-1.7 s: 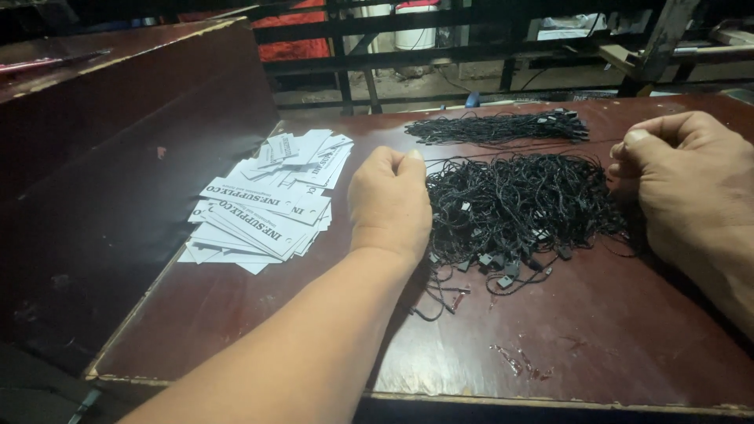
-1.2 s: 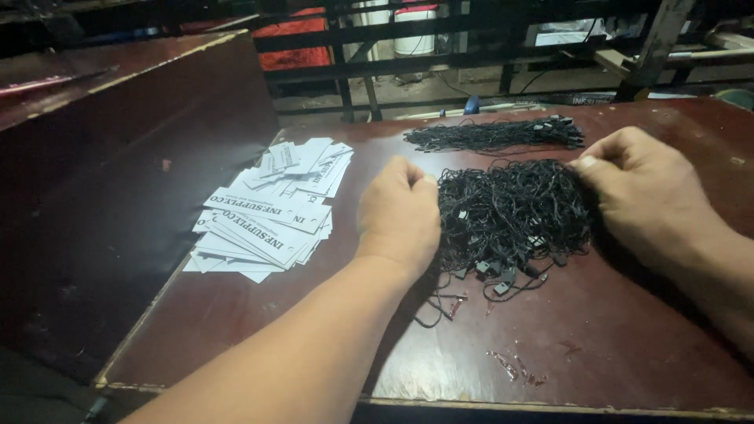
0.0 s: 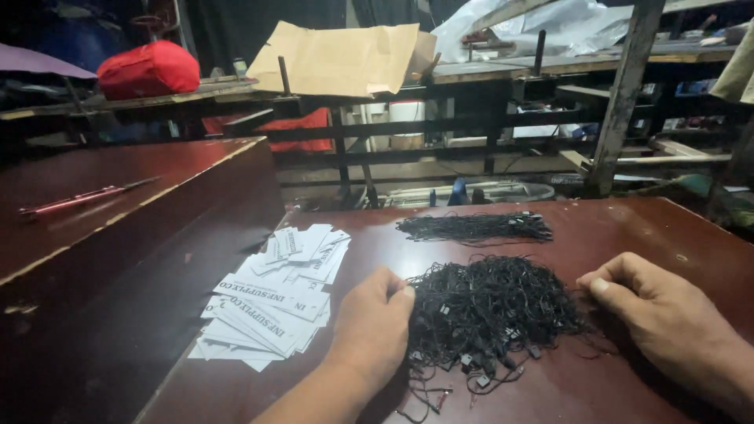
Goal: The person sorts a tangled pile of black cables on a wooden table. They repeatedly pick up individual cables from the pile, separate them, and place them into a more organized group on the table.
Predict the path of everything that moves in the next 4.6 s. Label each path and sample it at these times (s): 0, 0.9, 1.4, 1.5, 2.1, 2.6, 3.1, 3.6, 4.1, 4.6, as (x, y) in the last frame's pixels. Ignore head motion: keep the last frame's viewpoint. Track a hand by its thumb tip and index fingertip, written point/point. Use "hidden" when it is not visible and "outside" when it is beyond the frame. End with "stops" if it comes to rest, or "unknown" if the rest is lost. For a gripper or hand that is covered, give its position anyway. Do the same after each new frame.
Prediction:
thin black cable: (497, 289) (505, 290) (501, 288) (502, 286) (502, 286) (497, 289) (499, 285) (502, 278) (489, 236) (486, 249)
left hand: (404, 290)/(407, 309) (405, 294)/(409, 302) (399, 290)/(379, 312) (402, 286)/(402, 308) (398, 283)/(393, 309) (399, 278)/(383, 305) (399, 285)/(400, 299) (403, 281)/(399, 292) (410, 239)/(412, 241) (410, 245)/(411, 247)
right hand: (596, 283)/(588, 298) (598, 291)/(603, 277) (598, 279)/(594, 293) (598, 283)/(594, 295) (598, 278)/(598, 286) (592, 283)/(596, 296) (595, 279)/(593, 294) (599, 268)/(603, 274) (580, 227)/(568, 229) (558, 248)/(560, 252)

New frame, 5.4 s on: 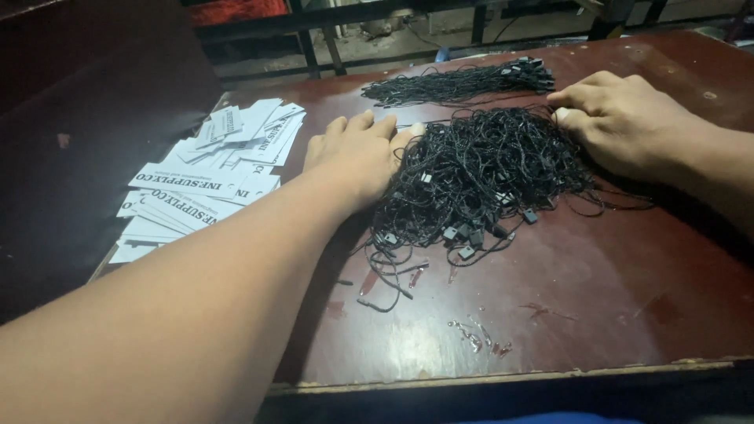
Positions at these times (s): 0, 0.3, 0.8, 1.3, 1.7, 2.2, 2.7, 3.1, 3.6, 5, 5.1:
thin black cable: (481, 113) (481, 115) (474, 106) (470, 102) (464, 102) hidden hidden hidden hidden hidden hidden
left hand: (416, 124)/(395, 127) (398, 143)/(395, 133) (414, 94)/(387, 120) (422, 102)/(387, 102) (411, 92)/(379, 94) (387, 88)/(387, 118) (387, 117)/(384, 147) (401, 129)/(380, 175) (382, 117)/(355, 177) (374, 114)/(347, 171) (374, 114)/(345, 171)
right hand: (560, 112)/(547, 101) (563, 112)/(551, 105) (538, 104)/(542, 92) (531, 104)/(537, 87) (534, 107)/(540, 89) (578, 103)/(569, 106) (558, 148)/(557, 149) (559, 153)/(558, 149) (573, 133)/(568, 123) (589, 128)/(588, 112) (584, 127)/(585, 114)

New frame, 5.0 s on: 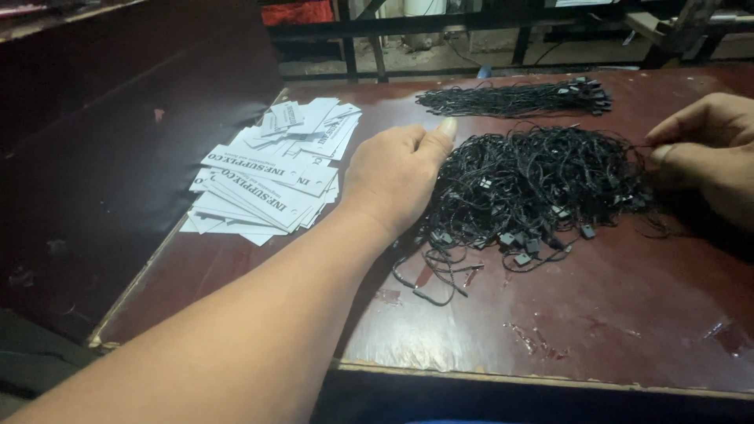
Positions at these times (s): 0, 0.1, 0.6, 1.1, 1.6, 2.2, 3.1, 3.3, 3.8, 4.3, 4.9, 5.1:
thin black cable: (624, 148) (624, 148) (632, 144) (640, 136) (631, 150) (630, 151) (629, 146) (630, 147) (632, 145) (639, 153) (634, 147) (633, 144)
left hand: (447, 119)/(413, 171) (447, 119)/(411, 171) (445, 120)/(409, 169) (446, 118)/(408, 169) (445, 118)/(408, 168) (446, 132)/(430, 173) (445, 141)/(441, 162) stops
right hand: (652, 154)/(652, 138) (647, 152)/(649, 140) (661, 138)/(661, 130) (677, 119)/(680, 122) (659, 144)/(662, 132) (661, 141)/(654, 132) (657, 137)/(658, 140) (670, 128)/(655, 142) (675, 123)/(669, 133) (671, 134)/(659, 127) (661, 141)/(664, 131) (660, 139)/(669, 131)

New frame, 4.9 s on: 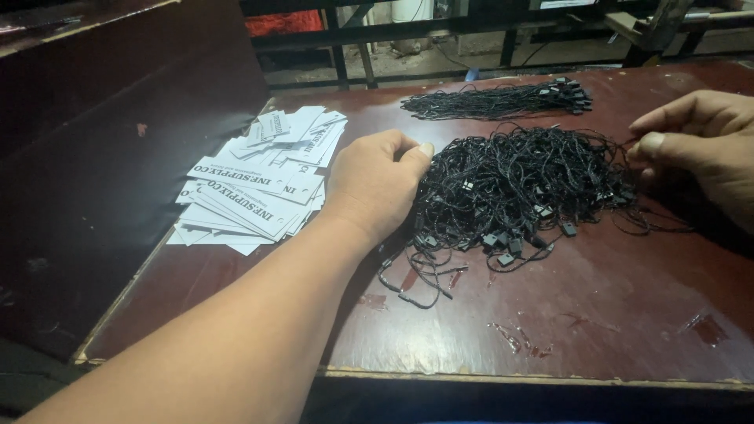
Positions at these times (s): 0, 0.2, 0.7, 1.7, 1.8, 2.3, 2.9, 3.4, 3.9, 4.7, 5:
thin black cable: (613, 146) (613, 143) (597, 139) (572, 120) (563, 126) (555, 133) (575, 130) (571, 136) (557, 129) (567, 131) (619, 156)
left hand: (425, 147)/(424, 167) (425, 146)/(424, 167) (455, 111)/(453, 100) (509, 142)/(526, 142) (494, 149)/(508, 153) (497, 151)/(488, 163) (507, 110)/(512, 118) (493, 164)/(484, 171) (467, 140)/(460, 154) (461, 142)/(464, 148) (473, 142)/(473, 154)
right hand: (639, 140)/(641, 130) (637, 138)/(645, 129) (634, 118)/(635, 105) (625, 93)/(639, 93) (631, 95)/(640, 98) (625, 120)/(631, 125) (678, 100)/(674, 108) (668, 102)/(667, 109) (658, 107)/(664, 110) (683, 106)/(693, 88) (680, 107)/(689, 92)

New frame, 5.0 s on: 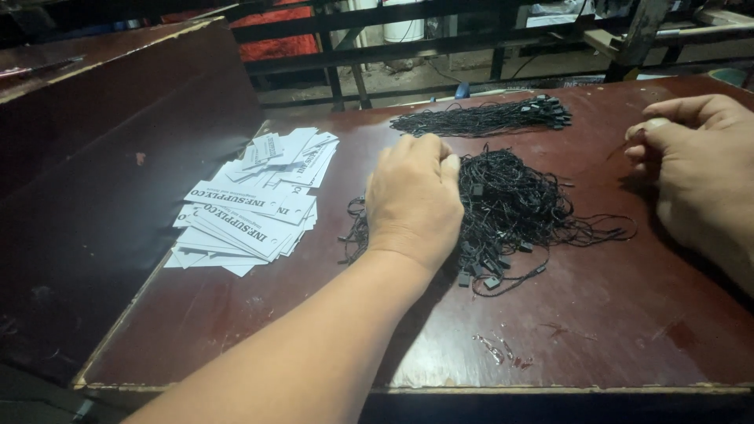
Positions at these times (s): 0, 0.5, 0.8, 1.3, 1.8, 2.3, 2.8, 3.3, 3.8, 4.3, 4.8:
thin black cable: (595, 167) (595, 186) (568, 171) (566, 137) (517, 144) (470, 138) (491, 143) (499, 152) (495, 149) (495, 140) (494, 135)
left hand: (452, 159)/(454, 170) (512, 167)/(478, 111) (569, 195)/(563, 149) (537, 145)/(533, 166) (406, 152)/(406, 171) (383, 134)/(388, 142) (414, 138)/(411, 148) (426, 147)/(420, 163) (438, 128)/(412, 157) (439, 128)/(423, 137) (445, 125)/(414, 128)
right hand: (647, 120)/(654, 106) (600, 134)/(600, 125) (582, 131)/(580, 139) (625, 116)/(626, 104) (623, 122)/(624, 118) (555, 113)/(553, 130) (572, 135)/(580, 149) (579, 154)/(573, 140) (555, 146)/(559, 137) (548, 148)/(559, 128) (537, 142)/(556, 117)

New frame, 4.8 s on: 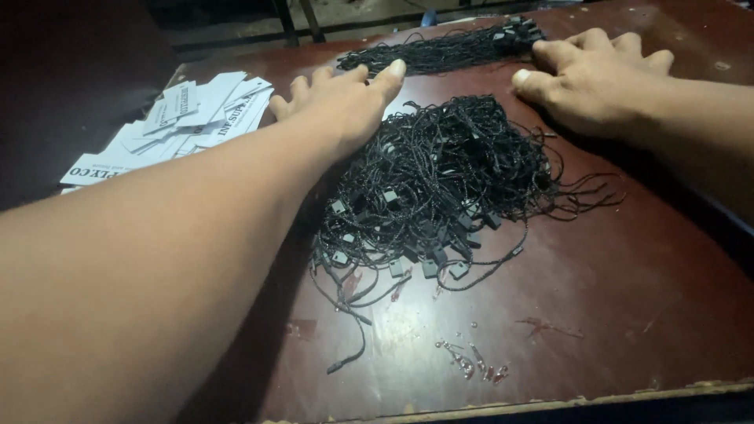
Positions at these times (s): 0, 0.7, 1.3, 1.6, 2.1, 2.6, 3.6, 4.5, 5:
thin black cable: hidden hidden hidden hidden (508, 112) (522, 101) (513, 105) (547, 101) (552, 96)
left hand: (397, 59)/(363, 65) (389, 105)/(358, 96) (384, 111)/(357, 121) (384, 109)/(356, 120) (380, 111)/(357, 133) (367, 95)/(342, 154) (511, 172)/(474, 109) (494, 121)/(456, 106) (550, 119)/(532, 116)
right hand: (511, 77)/(533, 43) (514, 116)/(498, 100) (521, 135)/(515, 125) (525, 118)/(521, 123) (537, 114)/(527, 117) (550, 97)/(540, 90) (542, 86)/(541, 86) (594, 32)/(586, 50) (575, 42)/(581, 49)

